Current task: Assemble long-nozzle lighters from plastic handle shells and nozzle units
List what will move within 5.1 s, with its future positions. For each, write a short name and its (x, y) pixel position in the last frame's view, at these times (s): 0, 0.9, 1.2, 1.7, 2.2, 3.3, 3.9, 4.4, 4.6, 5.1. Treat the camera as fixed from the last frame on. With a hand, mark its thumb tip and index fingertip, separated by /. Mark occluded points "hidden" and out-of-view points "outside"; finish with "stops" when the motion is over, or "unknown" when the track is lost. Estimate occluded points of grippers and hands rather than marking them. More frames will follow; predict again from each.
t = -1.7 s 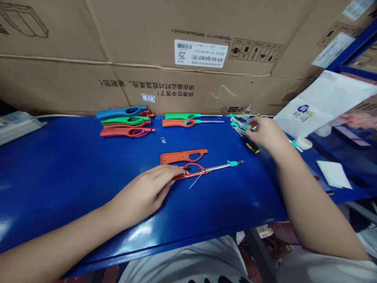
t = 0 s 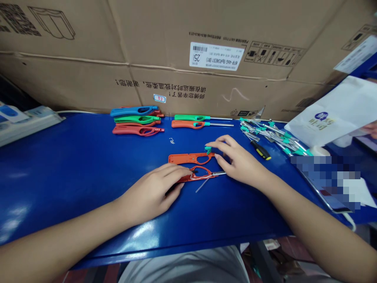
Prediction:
orange handle shell with metal nozzle: (199, 175) (183, 178) (184, 179) (187, 175) (189, 177) (191, 180) (190, 183) stops
teal plastic trigger: (209, 149) (195, 172) (192, 174) (194, 182) (201, 170) (196, 177) (195, 180) stops
left hand: (181, 184)/(194, 177) (190, 181)/(192, 174) (189, 182)/(190, 183) (190, 186)/(192, 192) (184, 182)/(189, 173) (186, 185)/(193, 181) (183, 189)/(193, 182) (183, 189)/(193, 181) stops
right hand: (216, 156)/(206, 147) (203, 165)/(205, 166) (200, 172)/(202, 170) (202, 189)/(198, 184) (209, 172)/(206, 174) (205, 181)/(207, 184) (208, 182)/(202, 183) (205, 184)/(207, 187) (205, 185)/(207, 186) (201, 184)/(203, 182)

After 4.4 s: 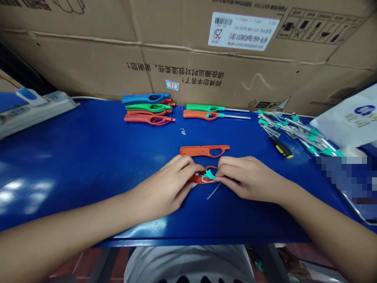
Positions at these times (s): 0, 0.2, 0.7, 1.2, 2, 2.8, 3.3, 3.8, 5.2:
orange handle shell with metal nozzle: (201, 177) (202, 177) (201, 176) (200, 172) (200, 167) (207, 169) (210, 170) (210, 171) (201, 174)
left hand: (195, 182)/(206, 174) (195, 181)/(207, 175) (195, 183)/(207, 172) (198, 176)/(206, 168) (196, 170)/(203, 161) (191, 174)/(204, 167) (194, 176)/(206, 169) (195, 177)/(207, 170) (200, 166)/(194, 161)
right hand: (219, 179)/(220, 181) (219, 180)/(220, 181) (213, 178)/(215, 176) (213, 183)/(213, 172) (217, 168)/(214, 170) (258, 132)/(251, 127) (274, 133)/(273, 133) (260, 136)/(267, 136) (211, 183)/(208, 180)

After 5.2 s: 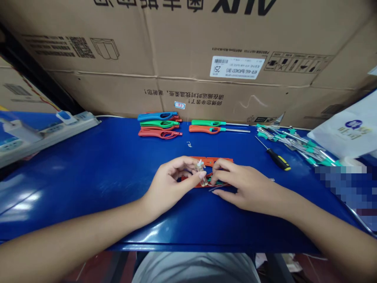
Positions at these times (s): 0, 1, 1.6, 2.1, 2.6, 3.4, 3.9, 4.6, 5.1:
clear lighter fuel tank: (201, 172) (199, 178) (201, 179) (201, 179) (201, 179) (202, 181) (201, 181) stops
left hand: (207, 175)/(202, 170) (205, 182)/(208, 178) (205, 179)/(208, 182) (205, 178)/(207, 180) (205, 179)/(207, 180) (207, 181)/(209, 182) (208, 182)/(210, 184) (205, 186)/(208, 180) (207, 185)/(212, 181)
right hand: (216, 191)/(214, 188) (215, 188)/(213, 190) (215, 185)/(210, 187) (216, 182)/(215, 186) (215, 181)/(214, 185) (214, 182)/(215, 186) (214, 184)/(214, 188) (215, 181)/(216, 183) (214, 178)/(215, 181)

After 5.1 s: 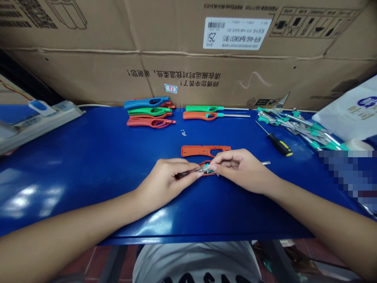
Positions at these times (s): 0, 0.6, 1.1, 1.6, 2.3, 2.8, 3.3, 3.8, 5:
orange handle shell with metal nozzle: (204, 171) (205, 173) (204, 171) (204, 172) (202, 166) (202, 165) (201, 165) (199, 166) (198, 166)
left hand: (200, 175)/(207, 171) (202, 173)/(207, 170) (201, 173)/(207, 170) (202, 173)/(208, 171) (195, 168)/(198, 164) (192, 168)/(194, 162) (189, 167)/(196, 165) (183, 167)/(197, 167) (187, 167)/(193, 160)
right hand: (209, 168)/(210, 171) (208, 169)/(207, 169) (206, 167)/(210, 171) (207, 169)/(212, 173) (215, 164)/(208, 158) (216, 168)/(207, 158) (213, 171)/(206, 156) (213, 173)/(204, 159) (215, 172)/(203, 161)

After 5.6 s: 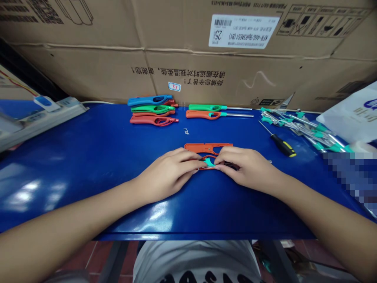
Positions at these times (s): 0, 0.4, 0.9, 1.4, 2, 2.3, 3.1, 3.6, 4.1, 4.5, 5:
orange handle cover shell: (208, 147) (208, 147) (208, 147) (208, 147) (208, 147) (208, 147) (208, 147) (208, 147) (209, 148) (211, 147) (208, 159)
left hand: (197, 170)/(209, 167) (196, 171)/(208, 170) (195, 172)/(208, 169) (187, 165)/(191, 167) (185, 167)/(191, 165) (183, 168)/(192, 167) (187, 167)/(189, 162) (184, 168)/(187, 167) (188, 170)/(195, 166) (191, 159)/(204, 144) (196, 168)/(203, 155)
right hand: (217, 166)/(215, 167) (220, 166)/(214, 169) (223, 164)/(219, 169) (224, 164)/(223, 170) (224, 163)/(226, 167) (223, 164)/(224, 166) (218, 162)/(216, 157) (230, 163)/(233, 164) (229, 153)/(225, 152) (225, 145)/(227, 147) (220, 162)/(213, 151)

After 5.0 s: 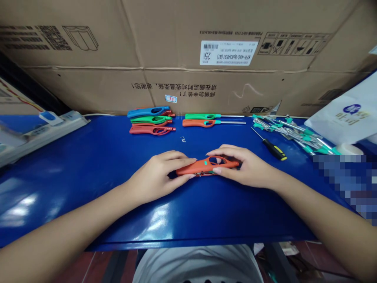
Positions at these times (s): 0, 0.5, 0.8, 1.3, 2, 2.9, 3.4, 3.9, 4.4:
orange handle shell with metal nozzle: (203, 174) (202, 174) (202, 175) (202, 176) (201, 174) (202, 169) (202, 163) (204, 171) (201, 186)
orange handle cover shell: (203, 166) (202, 169) (202, 169) (202, 171) (201, 170) (202, 166) (202, 160) (204, 167) (201, 183)
teal plastic trigger: (208, 168) (210, 167) (209, 167) (209, 169) (210, 167) hidden hidden (216, 167) hidden
left hand: (192, 175)/(198, 162) (189, 178)/(197, 168) (189, 177)/(196, 169) (189, 178)/(197, 171) (191, 178)/(196, 166) (193, 174)/(199, 165) (188, 169)/(194, 160) (194, 165)/(199, 164) (199, 195)/(203, 183)
right hand: (215, 168)/(208, 157) (211, 176)/(205, 166) (211, 176)/(205, 166) (210, 177)/(206, 167) (212, 177)/(205, 167) (218, 172)/(212, 169) (222, 166)/(221, 165) (212, 178)/(205, 160) (212, 190)/(207, 183)

